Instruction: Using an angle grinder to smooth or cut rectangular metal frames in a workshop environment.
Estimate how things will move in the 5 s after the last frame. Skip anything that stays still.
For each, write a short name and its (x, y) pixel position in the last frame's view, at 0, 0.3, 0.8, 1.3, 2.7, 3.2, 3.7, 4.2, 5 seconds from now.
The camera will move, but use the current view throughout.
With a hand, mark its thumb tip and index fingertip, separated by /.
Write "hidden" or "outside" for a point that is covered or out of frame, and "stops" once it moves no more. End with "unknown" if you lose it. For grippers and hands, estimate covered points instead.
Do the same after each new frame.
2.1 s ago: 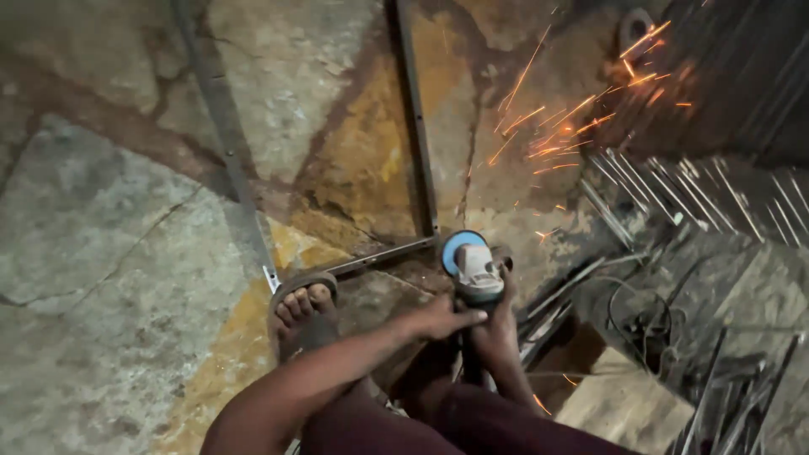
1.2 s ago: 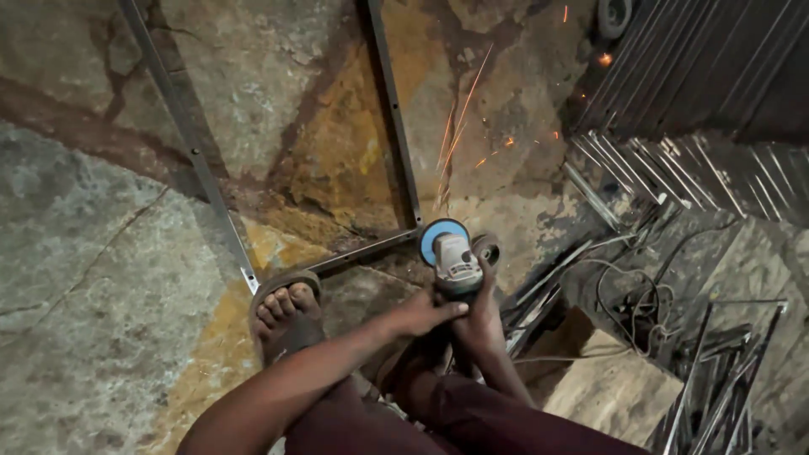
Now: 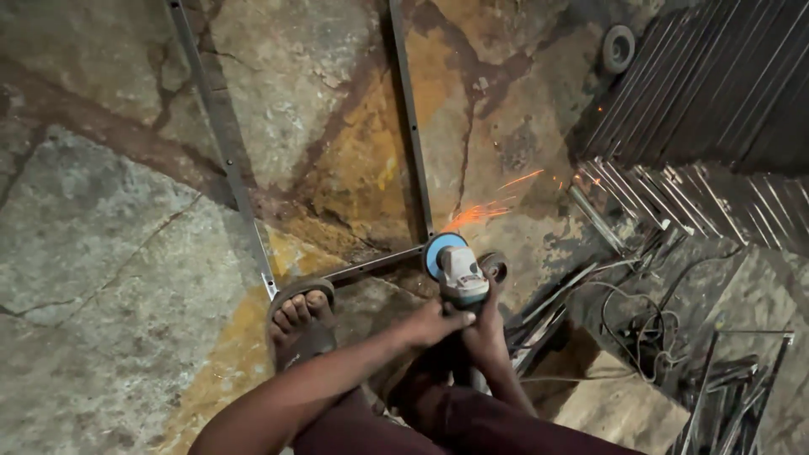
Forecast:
angle grinder with blue disc: (460, 274) (468, 273) (488, 283) (469, 287) (455, 309) (450, 303) (452, 312) (456, 312) (498, 327)
rectangular metal frame: (313, 126) (313, 126) (313, 126) outside outside outside outside outside (331, 185)
left hand: (471, 319)/(474, 305) (477, 314)/(474, 303) (484, 348)/(481, 318) (216, 201)/(186, 217) (343, 110)/(342, 76) (360, 136)/(360, 96) (366, 118)/(363, 58) (400, 157)/(374, 116) (348, 281)/(345, 255)
right hand: (451, 310)/(489, 272) (456, 312)/(490, 270) (476, 309)/(511, 282) (454, 316)/(484, 284) (441, 336)/(477, 304) (435, 330)/(471, 298) (440, 333)/(473, 303) (444, 340)/(478, 311) (481, 351)/(514, 323)

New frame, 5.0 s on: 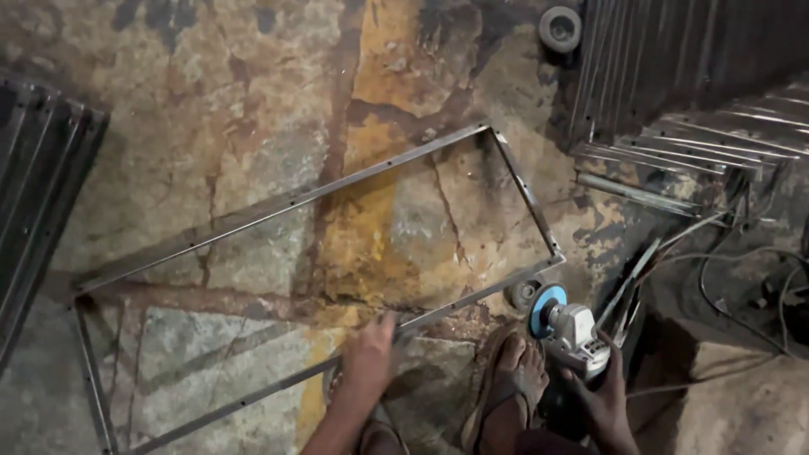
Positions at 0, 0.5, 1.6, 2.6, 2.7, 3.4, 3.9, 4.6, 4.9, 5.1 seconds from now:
angle grinder with blue disc: (575, 339) (512, 315) (469, 294) (417, 153) (415, 149) (320, 177) (293, 202) (310, 202) (428, 265) (535, 293)
rectangular metal frame: (316, 288) (307, 281) (289, 280) (288, 277) (289, 277) (283, 282) (300, 276) (302, 271) stops
left hand: (402, 339)/(393, 315) (384, 315)/(377, 303) (327, 310)/(305, 290) (334, 313)/(312, 288) (334, 311)/(312, 287) (331, 315)/(307, 290) (335, 313)/(308, 288) (335, 310)/(307, 286) (331, 310)/(305, 287) (332, 336)/(307, 314)
right hand: (563, 370)/(593, 329) (510, 352)/(538, 300) (472, 332)/(495, 281) (407, 184)/(428, 123) (410, 180)/(434, 119) (350, 217)/(328, 146) (307, 234)/(300, 167) (325, 235)/(319, 171) (441, 303)/(426, 232) (558, 347)/(557, 261)

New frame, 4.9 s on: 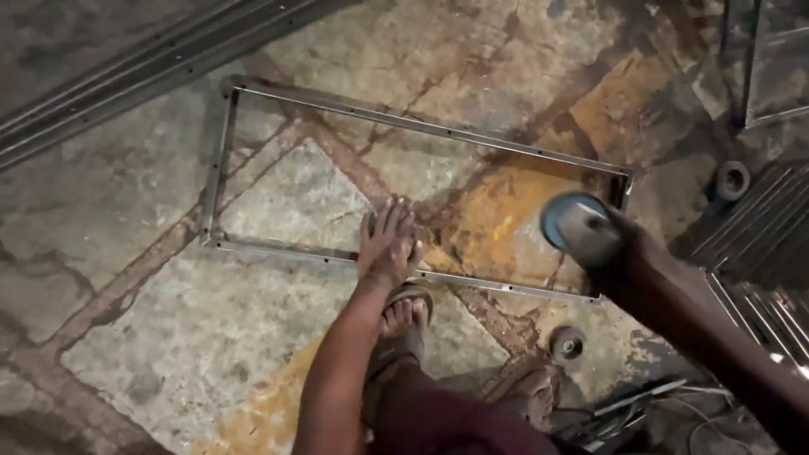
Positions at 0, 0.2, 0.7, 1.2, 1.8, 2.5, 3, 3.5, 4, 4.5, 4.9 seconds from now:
angle grinder with blue disc: (585, 233) (652, 306) (677, 367) (631, 360) (552, 267) (508, 244) (532, 250) (496, 263) (457, 257) (455, 255) (484, 243)
rectangular metal frame: (415, 200) (419, 197) (412, 204) (421, 177) (440, 164) (445, 164) (452, 164) (478, 162) (480, 159) (480, 155) (475, 144)
left hand: (413, 243)/(406, 211) (398, 265)/(391, 233) (352, 271)/(354, 252) (401, 252)/(392, 230) (365, 255)/(332, 217) (365, 259)/(330, 215) (366, 277)/(358, 240) (402, 271)/(400, 242) (390, 281)/(368, 242) (387, 280)/(365, 240) (374, 259)/(356, 224)
right hand: (582, 265)/(596, 209) (645, 360)/(689, 289) (664, 409)/(695, 345) (628, 409)/(658, 347) (541, 302)/(579, 258) (495, 281)/(533, 239) (515, 278)/(554, 240) (492, 296)/(531, 254) (446, 296)/(476, 245) (450, 295)/(484, 246) (476, 280)/(506, 233)

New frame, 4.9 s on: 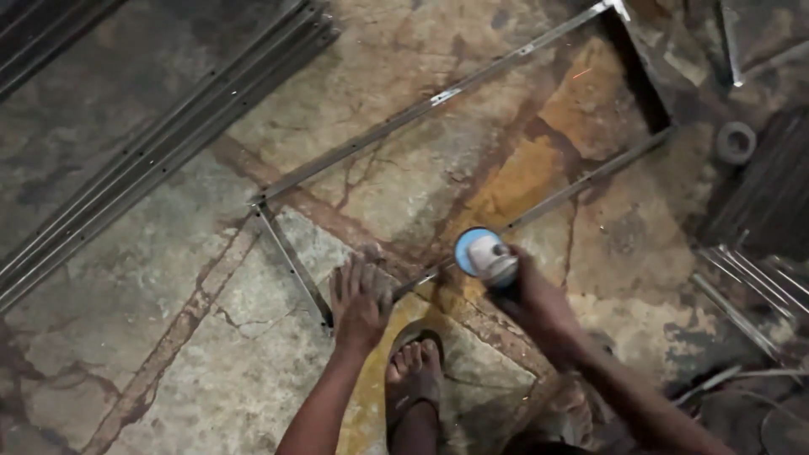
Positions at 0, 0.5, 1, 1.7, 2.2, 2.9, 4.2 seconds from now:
angle grinder with blue disc: (489, 260) (433, 175) (381, 120) (408, 126) (666, 372) (626, 372) (665, 346)
rectangular metal frame: (465, 164) (472, 161) (470, 150) (461, 157) (471, 185) (436, 175) outside
left hand: (392, 293)/(369, 264) (385, 281)/(363, 247) (386, 284)/(363, 246) (385, 285)/(361, 246) (400, 290)/(381, 255) (468, 236)/(470, 225) outside/(74, 208)
right hand: (488, 299)/(509, 246) (443, 214)/(448, 151) (380, 162)/(402, 95) (413, 161)/(429, 100) (665, 413)/(701, 360) (625, 404)/(658, 373) (637, 400)/(678, 371)

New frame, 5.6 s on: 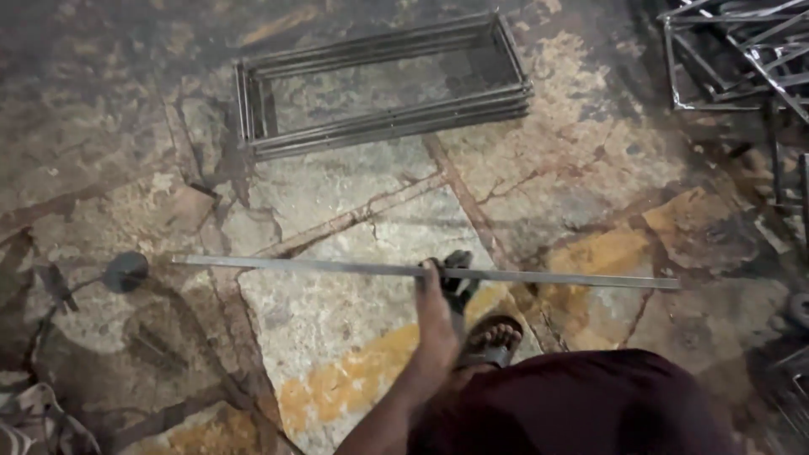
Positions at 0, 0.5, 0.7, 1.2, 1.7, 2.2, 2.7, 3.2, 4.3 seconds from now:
angle grinder with blue disc: hidden hidden hidden outside outside outside (653, 420) (646, 422) (653, 415)
rectangular metal frame: (425, 272) (454, 251) (469, 271) (413, 296) (428, 297) (451, 342) stops
left hand: (422, 260)/(437, 263) (453, 195)/(458, 200) (461, 206)/(468, 217) (457, 295)/(446, 281) (445, 353)/(452, 341) (509, 380)/(505, 375) outside outside (664, 451)/outside

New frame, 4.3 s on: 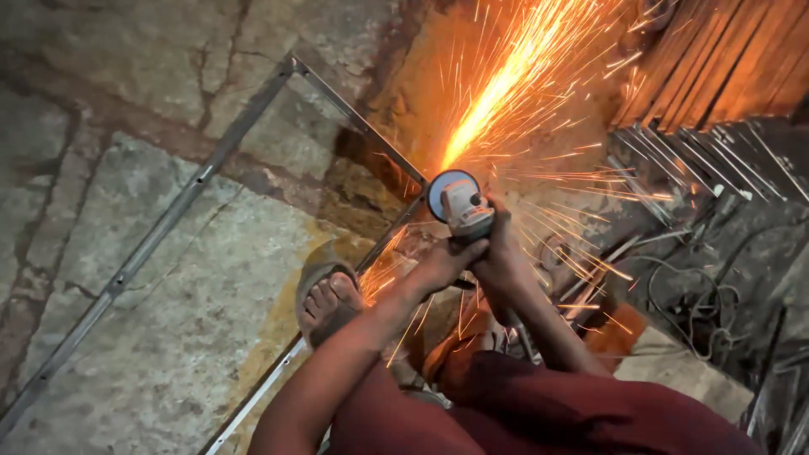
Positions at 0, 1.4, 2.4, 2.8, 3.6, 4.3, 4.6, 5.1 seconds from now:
angle grinder with blue disc: (465, 210) (464, 210) (460, 209) (457, 212) (468, 213) (443, 198) (452, 210) (454, 209)
left hand: (483, 245)/(484, 241) (483, 245)/(488, 239) (483, 244)/(490, 240) (482, 246)/(487, 241) (490, 256)/(480, 262) (469, 238)/(469, 233) (477, 245)/(473, 250) (475, 247)/(472, 239)
right hand: (461, 250)/(491, 193) (463, 253)/(489, 194) (461, 250)/(485, 196) (463, 251)/(486, 197) (467, 249)/(494, 198) (452, 237)/(473, 186) stops

